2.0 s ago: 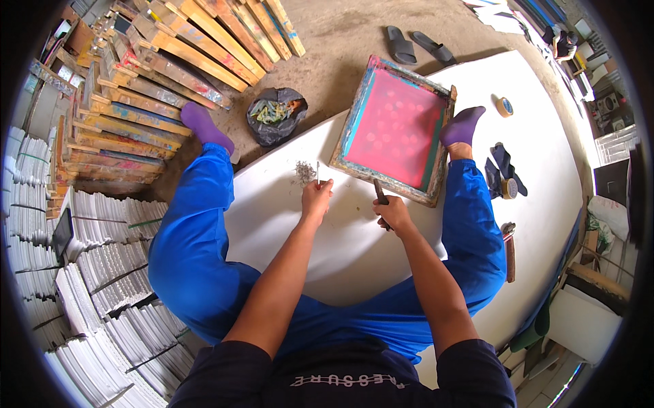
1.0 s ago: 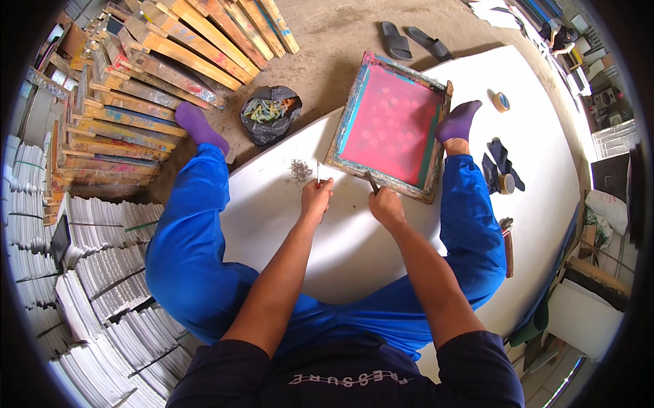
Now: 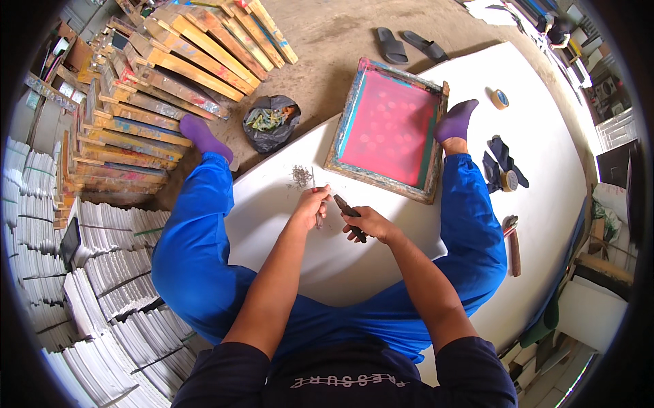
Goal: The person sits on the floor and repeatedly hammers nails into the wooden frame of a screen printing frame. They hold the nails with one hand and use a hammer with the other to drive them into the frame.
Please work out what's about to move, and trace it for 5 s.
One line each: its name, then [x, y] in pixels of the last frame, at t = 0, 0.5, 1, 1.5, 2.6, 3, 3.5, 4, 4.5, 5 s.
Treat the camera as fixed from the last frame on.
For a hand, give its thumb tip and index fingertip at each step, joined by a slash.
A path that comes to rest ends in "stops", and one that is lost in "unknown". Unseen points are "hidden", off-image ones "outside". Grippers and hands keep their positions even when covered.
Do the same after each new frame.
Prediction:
dark metal pliers: [349, 216] [376, 200] [375, 193] [372, 193] [372, 202] [378, 200] [377, 192] [375, 190] [377, 187] [372, 194]
thin screwdriver: [315, 187] [292, 182] [295, 181] [320, 185] [283, 187] [290, 186] [295, 186] [307, 184] [310, 184] [315, 184]
left hand: [329, 186]/[327, 193] [306, 178]/[303, 188] [310, 178]/[307, 187] [334, 184]/[331, 193] [297, 178]/[298, 187] [303, 179]/[304, 189] [307, 180]/[309, 188] [319, 177]/[321, 185] [324, 178]/[326, 186] [332, 182]/[333, 188]
right hand: [345, 216]/[346, 219] [371, 193]/[370, 198] [372, 195]/[375, 202] [370, 197]/[377, 200] [368, 195]/[366, 201] [373, 193]/[372, 196] [372, 194]/[373, 202] [371, 193]/[377, 201] [372, 193]/[380, 202] [367, 198]/[375, 202]

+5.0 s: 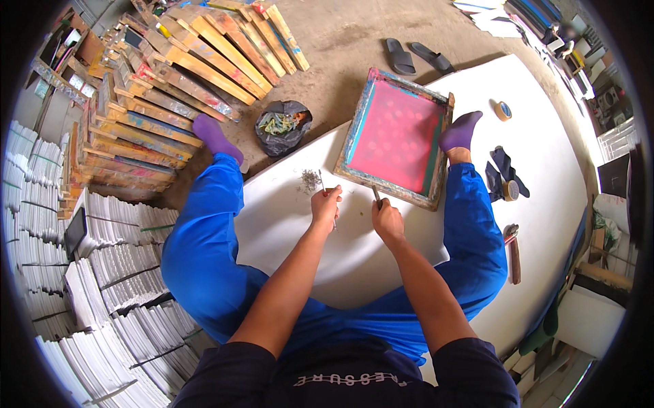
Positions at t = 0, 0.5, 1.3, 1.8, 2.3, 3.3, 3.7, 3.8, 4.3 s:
dark metal pliers: [379, 201] [356, 218] [387, 206] [391, 203] [383, 199] [374, 206] [377, 202] [377, 202] [375, 196]
thin screwdriver: [324, 189] [326, 192] [302, 188] [304, 188] [310, 187] [294, 189] [296, 188] stops
left hand: [341, 187]/[341, 193] [341, 194]/[340, 200] [316, 182]/[314, 193] [316, 182]/[315, 192] [324, 182]/[323, 192] [308, 183]/[307, 195] [311, 184]/[309, 193] stops
right hand: [374, 204]/[381, 209] [351, 224]/[348, 222] [385, 196]/[381, 204] [385, 201]/[386, 207] [381, 203]/[386, 207] [370, 202]/[368, 207] [374, 197]/[370, 204] [375, 196]/[370, 204] [369, 200]/[372, 208]

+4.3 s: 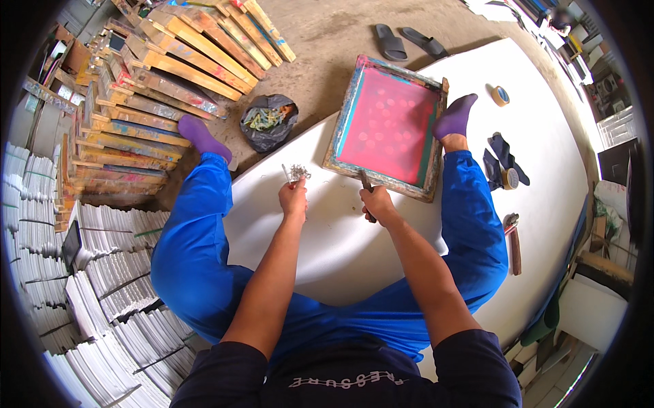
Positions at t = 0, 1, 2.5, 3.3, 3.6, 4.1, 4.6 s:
dark metal pliers: [368, 188] [333, 213] [360, 209] [344, 202] [336, 211] [355, 209] [303, 197]
thin screwdriver: [289, 182] [307, 208] [307, 185] [308, 169] [310, 172] [307, 179] [265, 180]
left hand: [303, 177]/[302, 185] [315, 189]/[321, 192] [318, 183]/[314, 182] [322, 176]/[320, 171] [325, 177]/[324, 174] [312, 181]/[299, 184] [276, 175]/[274, 185]
right hand: [362, 192]/[365, 200] [328, 213]/[325, 218] [355, 211]/[356, 210] [352, 216]/[346, 189] [348, 222]/[340, 200] [352, 218]/[352, 210] [304, 205]/[308, 193]

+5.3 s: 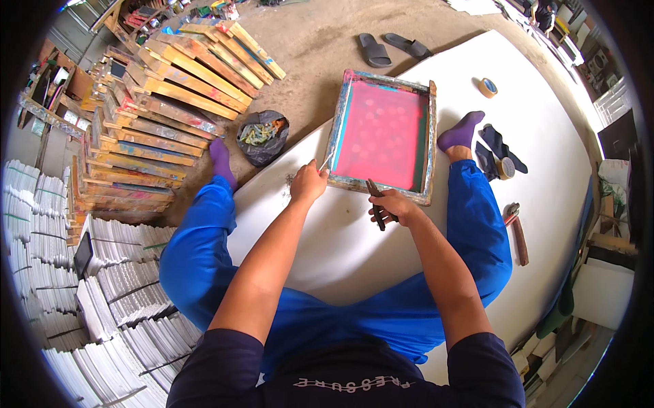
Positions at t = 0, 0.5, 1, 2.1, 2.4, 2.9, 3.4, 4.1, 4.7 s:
dark metal pliers: [377, 203] [379, 204] [390, 207] [350, 211] [341, 215] [343, 219] [365, 208] [362, 199] [369, 194]
thin screwdriver: [323, 165] [326, 179] [327, 178] [326, 189] [318, 187] [298, 185] [311, 184] [317, 188] [325, 184]
left hand: [328, 173]/[314, 163] [334, 177]/[321, 164] [334, 178]/[320, 164] [341, 193]/[341, 194] [331, 189]/[332, 193] [307, 188]/[302, 195] [318, 184]/[311, 178] [325, 188]/[318, 177] [329, 189]/[321, 175]
right hand: [372, 198]/[372, 202] [371, 202]/[375, 205] [376, 199]/[380, 204] [345, 216]/[355, 221] [335, 220]/[334, 220] [338, 215]/[335, 218] [360, 200]/[359, 207] [362, 204]/[365, 211] [364, 197]/[370, 207]

